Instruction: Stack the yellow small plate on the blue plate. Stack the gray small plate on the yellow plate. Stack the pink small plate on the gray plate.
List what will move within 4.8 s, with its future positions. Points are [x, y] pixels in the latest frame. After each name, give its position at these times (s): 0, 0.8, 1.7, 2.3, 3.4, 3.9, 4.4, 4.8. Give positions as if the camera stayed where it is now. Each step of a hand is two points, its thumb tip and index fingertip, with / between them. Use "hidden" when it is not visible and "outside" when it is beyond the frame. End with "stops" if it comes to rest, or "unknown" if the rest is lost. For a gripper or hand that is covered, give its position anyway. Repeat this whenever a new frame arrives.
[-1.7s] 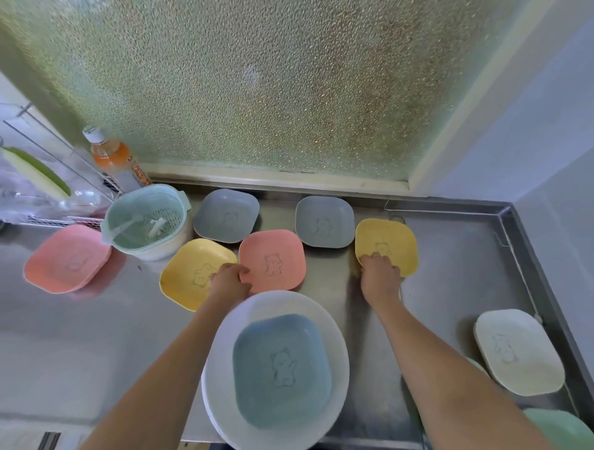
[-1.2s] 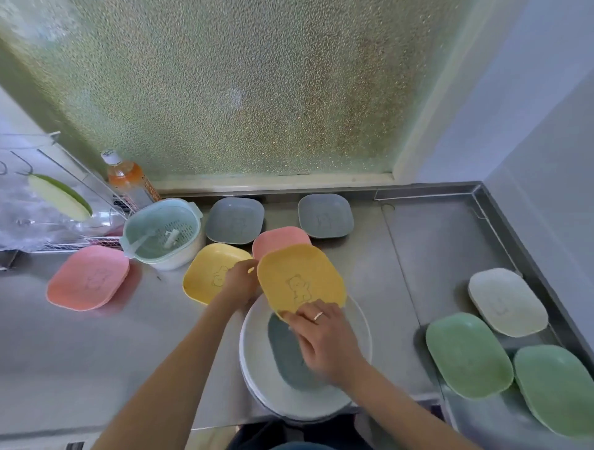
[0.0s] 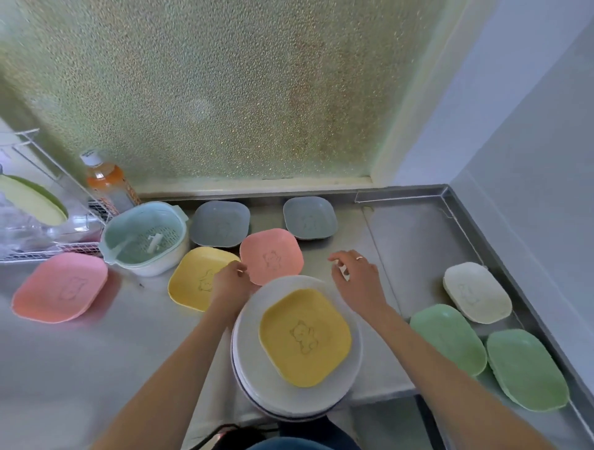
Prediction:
gray square bear plate: [310, 218] [325, 225] [302, 331] [304, 333] [331, 272] stops
pink square bear plate: [271, 256] [271, 256] [271, 256] [271, 256] [271, 256] [271, 256] [289, 206] [324, 208]
stack of round white plates: [297, 347] [297, 347] [297, 347] [296, 345] [321, 285] stops
left hand: [245, 272]/[246, 267] [250, 275]/[255, 281] [262, 282]/[271, 292] [259, 316]/[258, 298] [286, 248]/[293, 242] [280, 237]/[281, 240] [261, 238]/[256, 226] [287, 232]/[283, 211]
right hand: [336, 266]/[328, 261] [335, 246]/[327, 241] [336, 368]/[331, 363] [342, 344]/[353, 327] [366, 283]/[365, 275] [370, 275]/[365, 266] [371, 275]/[365, 265] [380, 259]/[374, 252]

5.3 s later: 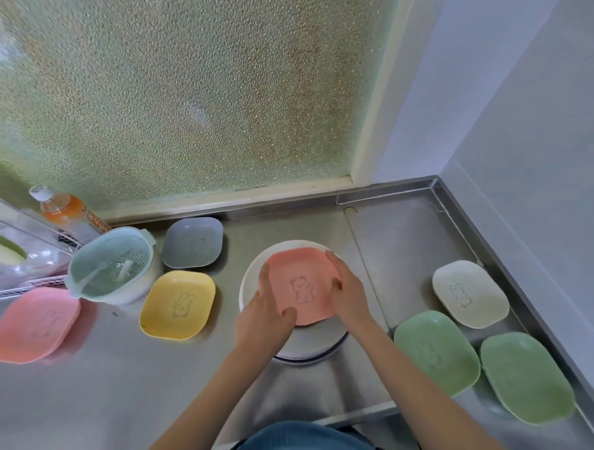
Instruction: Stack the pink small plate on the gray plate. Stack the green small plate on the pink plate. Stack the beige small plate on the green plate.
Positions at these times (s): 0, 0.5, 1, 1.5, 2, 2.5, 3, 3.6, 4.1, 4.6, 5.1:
green square bear plate: [437, 353] [437, 353] [444, 345] [326, 280] [313, 293] [357, 295] [357, 295] [357, 295] hidden hidden hidden
beige square bear plate: [471, 294] [471, 294] [471, 294] [471, 294] [471, 294] [471, 291] [427, 258] [310, 275] [312, 289] stops
green square bear plate: [526, 378] [526, 378] [526, 378] [526, 378] [526, 378] [526, 378] [526, 378] [526, 378] [526, 378] [529, 373] [447, 281]
left hand: [286, 309]/[267, 259] [271, 285]/[263, 258] [272, 285]/[273, 258] [272, 276]/[269, 257] [272, 272]/[269, 258] [312, 269]/[310, 244] [363, 248]/[360, 236] [271, 274]/[270, 248] [288, 277]/[287, 245] [425, 316]/[452, 300] [414, 266]/[408, 250]
right hand: [339, 280]/[327, 250] [342, 276]/[338, 256] [403, 352]/[407, 319] [316, 312]/[285, 279] [307, 308]/[296, 283] [447, 314]/[465, 297] [430, 309]/[416, 283] [326, 323]/[313, 305] [355, 318]/[345, 293] [496, 388]/[489, 367] [431, 327]/[417, 310]

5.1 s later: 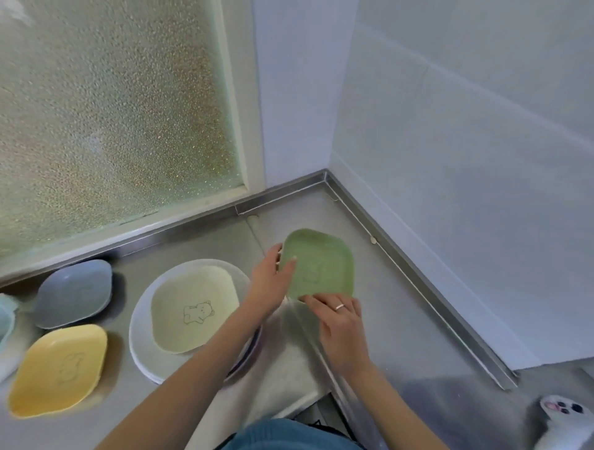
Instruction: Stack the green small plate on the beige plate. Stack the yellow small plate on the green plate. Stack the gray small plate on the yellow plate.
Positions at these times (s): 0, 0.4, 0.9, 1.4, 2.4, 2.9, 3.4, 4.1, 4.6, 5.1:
green square bear plate: [317, 265] [193, 298] [184, 310] [177, 316] [177, 316] hidden hidden hidden hidden hidden
yellow square bear plate: [58, 369] [58, 369] [58, 369] [55, 369] [146, 283] [191, 307] [198, 306] [216, 315] stops
gray square bear plate: [72, 293] [72, 293] [72, 293] [72, 293] [72, 293] [72, 293] [72, 293] [95, 288] [92, 276] [182, 270]
left hand: [293, 258]/[288, 244] [157, 312]/[157, 285] [157, 319]/[147, 284] [93, 373]/[84, 348] [136, 345]/[154, 316] [176, 354]/[200, 335] [153, 310]/[147, 283] [114, 325]/[121, 311] [100, 301]/[108, 301] [168, 308]/[179, 300]
right hand: [317, 311]/[304, 299] [225, 336]/[199, 333] [223, 306]/[225, 275] [237, 288]/[239, 270] [236, 288]/[240, 271] [238, 276]/[230, 268] [227, 271]/[212, 261] [245, 286]/[239, 279] [246, 285]/[240, 278] [221, 237]/[219, 227]

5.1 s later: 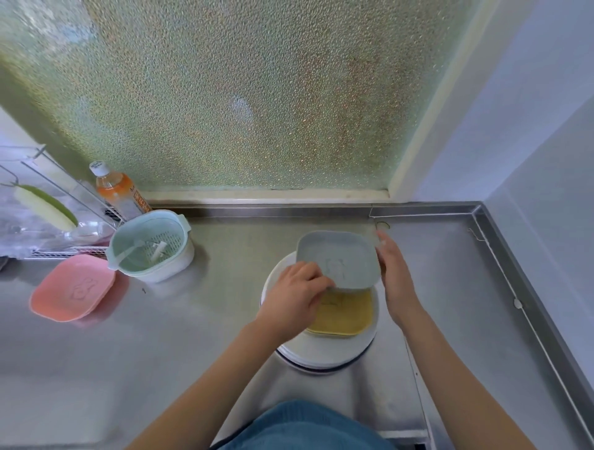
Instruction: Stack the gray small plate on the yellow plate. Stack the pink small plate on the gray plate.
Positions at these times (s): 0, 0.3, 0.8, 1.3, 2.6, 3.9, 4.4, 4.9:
gray square bear plate: [338, 260] [331, 288] [332, 294] [332, 293] [283, 296] [283, 296] hidden hidden
pink square bear plate: [72, 288] [72, 288] [72, 288] [72, 288] [62, 285] [205, 283] [244, 296] [255, 292]
stack of round white plates: [319, 314] [319, 314] [319, 314] [321, 310] [251, 315] stops
left hand: [319, 290]/[329, 287] [316, 320]/[328, 317] [300, 297]/[298, 264] [279, 283]/[275, 268] [111, 307]/[103, 294] [194, 330]/[210, 310] [240, 336]/[249, 308] [195, 309]/[200, 293]
right hand: [379, 242]/[373, 230] [362, 271]/[359, 249] [366, 273]/[359, 255] [372, 283]/[354, 282] [297, 284]/[293, 283] [296, 284]/[288, 281] [301, 285]/[286, 289] [293, 311]/[307, 291]

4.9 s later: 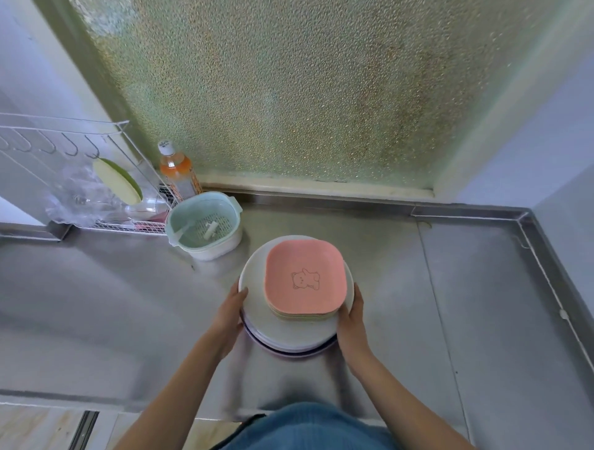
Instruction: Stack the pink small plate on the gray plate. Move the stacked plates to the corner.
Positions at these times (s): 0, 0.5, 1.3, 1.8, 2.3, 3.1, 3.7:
pink square bear plate: [305, 276] [407, 255] [564, 217] [581, 221] outside [593, 217] [593, 218]
stack of round white plates: [296, 297] [374, 282] [495, 251] [506, 252] [520, 249] stops
left hand: [248, 287]/[252, 273] [339, 265]/[341, 251] [462, 235]/[455, 224] [476, 240]/[465, 225] [499, 232]/[478, 214] [518, 230]/[491, 213] [507, 212]/[511, 199]
right hand: [339, 298]/[352, 281] [416, 303]/[437, 293] [543, 273]/[557, 255] [562, 278]/[568, 262] [590, 249]/[579, 239] [572, 249]/[574, 237] [586, 239]/[571, 225]

